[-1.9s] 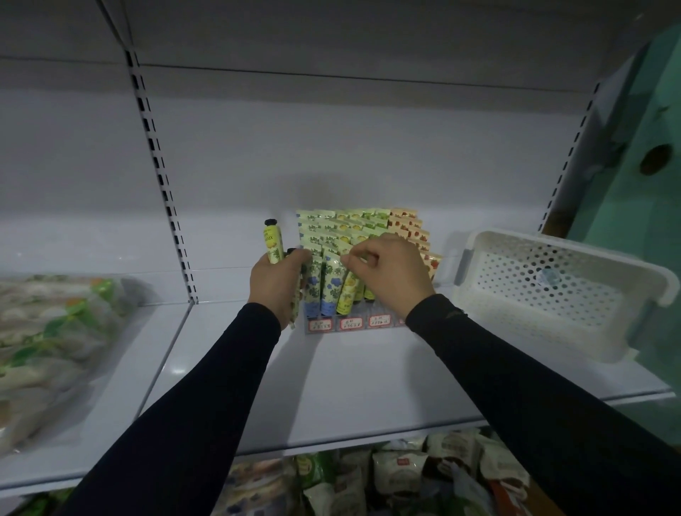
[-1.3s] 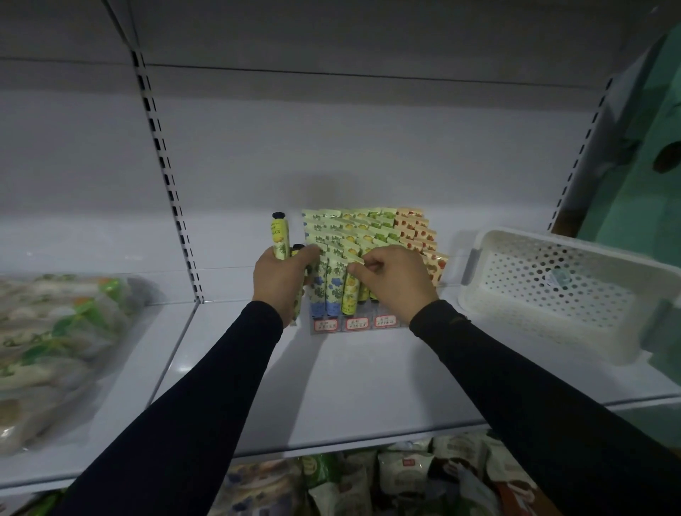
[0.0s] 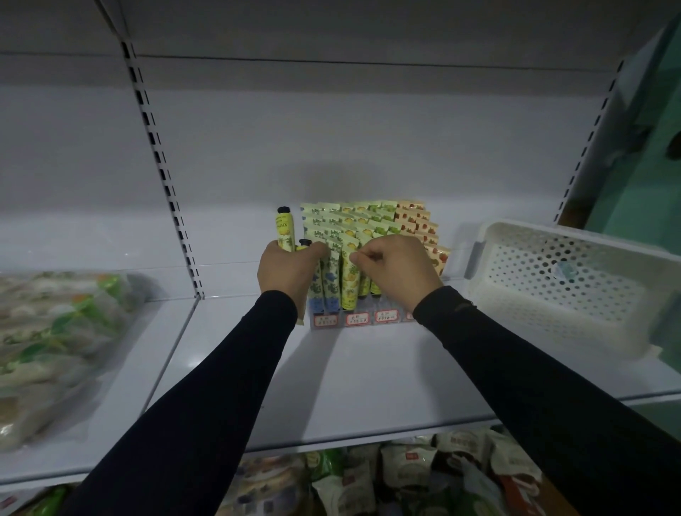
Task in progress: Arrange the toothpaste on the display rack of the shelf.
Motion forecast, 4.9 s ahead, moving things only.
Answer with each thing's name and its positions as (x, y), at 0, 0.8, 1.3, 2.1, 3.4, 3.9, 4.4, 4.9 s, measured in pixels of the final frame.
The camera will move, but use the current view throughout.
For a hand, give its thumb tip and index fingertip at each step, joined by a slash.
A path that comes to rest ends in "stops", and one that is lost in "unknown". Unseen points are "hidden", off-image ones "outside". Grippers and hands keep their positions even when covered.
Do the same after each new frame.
yellow toothpaste tube with black cap: (350, 277) (355, 279) (359, 279) (351, 288) (348, 293) (347, 292) (346, 289) (354, 280)
green toothpaste tube with black cap: (304, 266) (312, 252) (312, 250) (294, 291) stops
right hand: (352, 251)/(358, 266) (353, 248)/(366, 268) (360, 239)/(364, 257) (338, 251)/(353, 266) (342, 251)/(353, 271) (335, 248)/(351, 266) (333, 247)/(352, 265) (354, 224)/(368, 249)

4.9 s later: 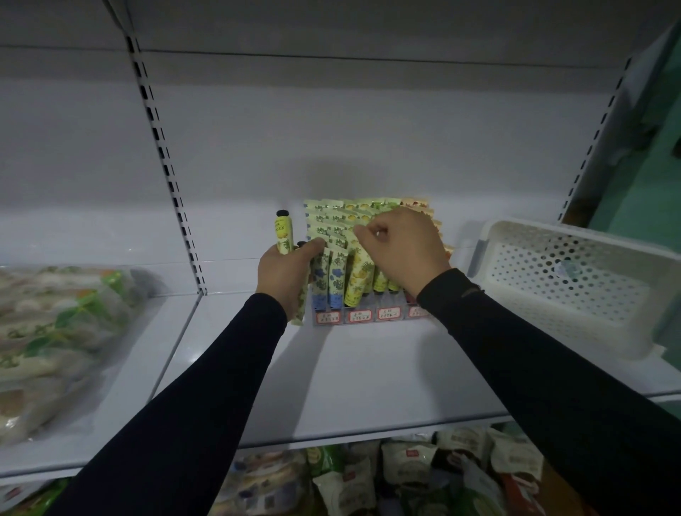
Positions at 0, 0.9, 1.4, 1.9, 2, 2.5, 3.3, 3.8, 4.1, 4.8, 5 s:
yellow toothpaste tube with black cap: (360, 277) (355, 278) (357, 279) (364, 282) (381, 289) stops
yellow toothpaste tube with black cap: (284, 236) (287, 236) (287, 236) (267, 232) (262, 228) (267, 222) (315, 236) (302, 234) (300, 235) (294, 236) (294, 235)
green toothpaste tube with black cap: (300, 291) (303, 293) (303, 292) (292, 283) (288, 279) (345, 261) (385, 231) (409, 263) (406, 273) stops
left hand: (322, 238)/(315, 247) (329, 239)/(320, 249) (329, 237)/(318, 249) (308, 235)/(298, 245) (304, 226)/(295, 241) (309, 218)/(314, 232) (346, 239)/(349, 258) (316, 236)/(308, 259) (315, 234)/(311, 254) (313, 235)/(304, 260) (311, 235)/(303, 258)
right hand: (358, 221)/(372, 247) (357, 246)/(372, 267) (353, 246)/(371, 265) (364, 232)/(385, 264) (368, 230)/(383, 262) (334, 275)/(339, 246) (405, 212)/(401, 212) (411, 227)/(411, 238) (407, 239)/(413, 254) (406, 245)/(421, 258) (408, 246)/(424, 260)

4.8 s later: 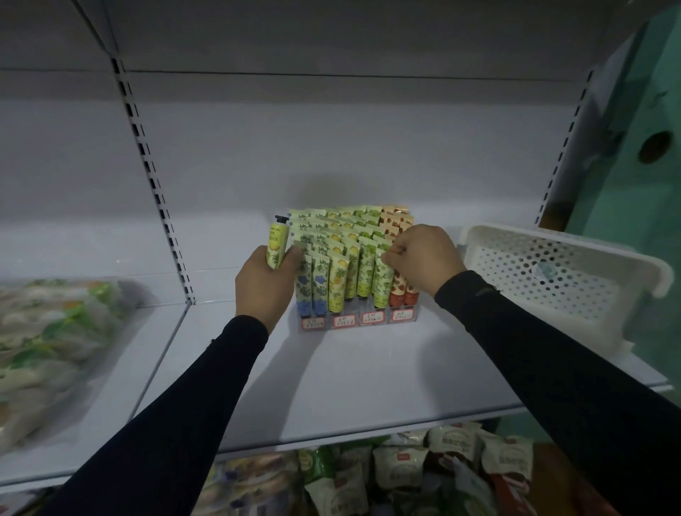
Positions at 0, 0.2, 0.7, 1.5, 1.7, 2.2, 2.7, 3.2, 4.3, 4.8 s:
yellow toothpaste tube with black cap: (277, 245) (277, 243) (270, 242) (317, 238) (332, 254) (333, 246) (356, 274) (357, 270) (353, 283) (352, 282)
left hand: (295, 243)/(286, 267) (293, 243)/(286, 266) (290, 243)/(277, 267) (327, 249)/(328, 266) (342, 258)/(343, 273) (330, 249)/(324, 232) (357, 262)/(352, 249) (310, 248)/(320, 239) (311, 277)/(329, 258) (330, 268)/(329, 258)
right hand: (386, 251)/(401, 263) (388, 252)/(403, 265) (382, 251)/(398, 262) (373, 233)/(387, 254) (365, 225)/(363, 228) (364, 249)/(360, 230) (357, 228)/(351, 225) (362, 237)/(362, 246) (355, 252)/(357, 249) (351, 251)/(358, 261)

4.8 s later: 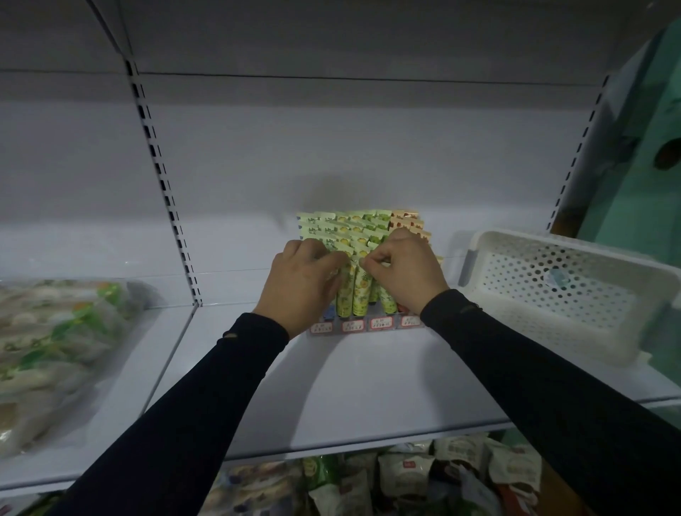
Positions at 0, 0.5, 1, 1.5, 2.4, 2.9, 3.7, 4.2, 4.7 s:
green toothpaste tube with black cap: (387, 301) (387, 301) (387, 301) (387, 301) (390, 290) stops
left hand: (340, 272)/(338, 262) (345, 272)/(339, 260) (344, 274)/(339, 258) (347, 271)/(339, 258) (347, 273)/(352, 263) (345, 274)/(350, 263) stops
right hand: (361, 255)/(368, 265) (364, 257)/(368, 261) (360, 254)/(366, 258) (357, 254)/(363, 260) (381, 258)/(385, 260) (397, 256)/(406, 271) (396, 252)/(410, 271) (390, 252)/(412, 272) (385, 241)/(401, 261)

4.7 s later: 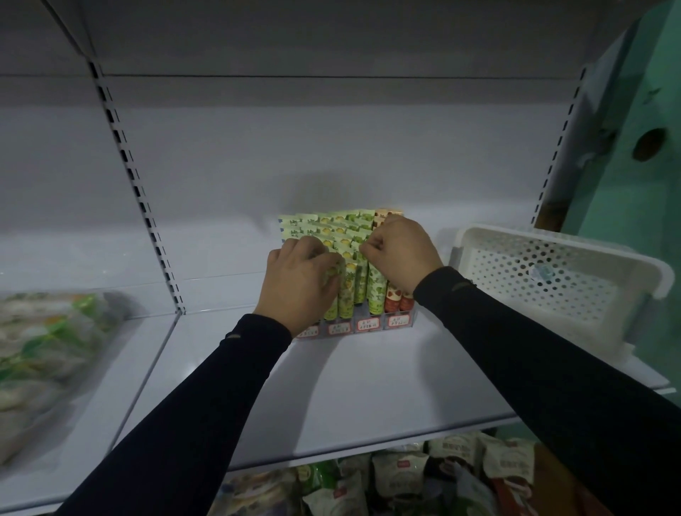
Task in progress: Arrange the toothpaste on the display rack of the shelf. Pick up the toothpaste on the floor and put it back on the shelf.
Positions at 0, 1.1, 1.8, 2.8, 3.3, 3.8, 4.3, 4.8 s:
left hand: (331, 279)/(330, 269) (333, 281)/(334, 268) (433, 324)/(415, 289) outside outside outside outside outside
right hand: (368, 241)/(384, 262) (361, 237)/(387, 262) (514, 333)/(514, 313) outside outside outside outside outside

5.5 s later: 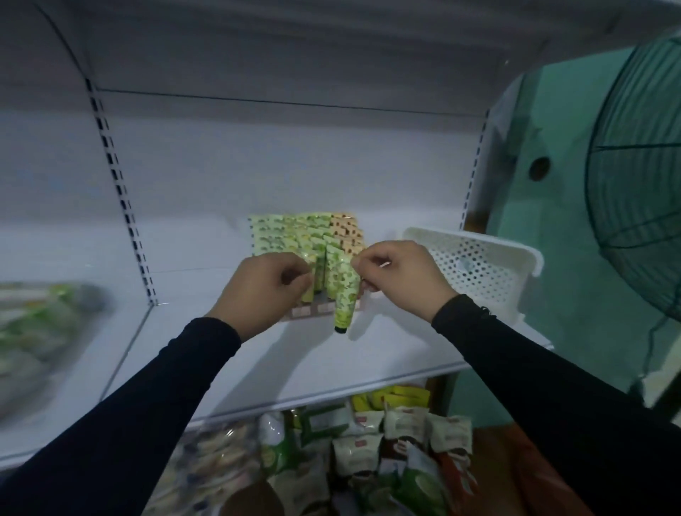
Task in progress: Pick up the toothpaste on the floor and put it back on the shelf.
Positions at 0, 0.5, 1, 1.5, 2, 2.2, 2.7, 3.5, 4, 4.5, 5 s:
green toothpaste tube with black cap: (346, 294) (327, 265) (322, 273) stops
left hand: (311, 276)/(313, 281) (291, 272)/(291, 256) (294, 275)/(297, 255) (296, 277)/(298, 255) (296, 280)/(298, 256) (296, 279)/(297, 257) (301, 275)/(301, 245) (311, 274)/(311, 256) (311, 276)/(311, 257) (308, 280)/(311, 255) (331, 272)/(334, 246)
right hand: (355, 260)/(355, 272) (335, 237)/(339, 251) (326, 249)/(338, 269) (332, 254)/(344, 273) (324, 252)/(334, 266) (321, 251)/(332, 265) (320, 248)/(327, 261) (337, 248)/(343, 258) (335, 246)/(343, 259) (347, 233)/(349, 243) (352, 249)/(354, 250)

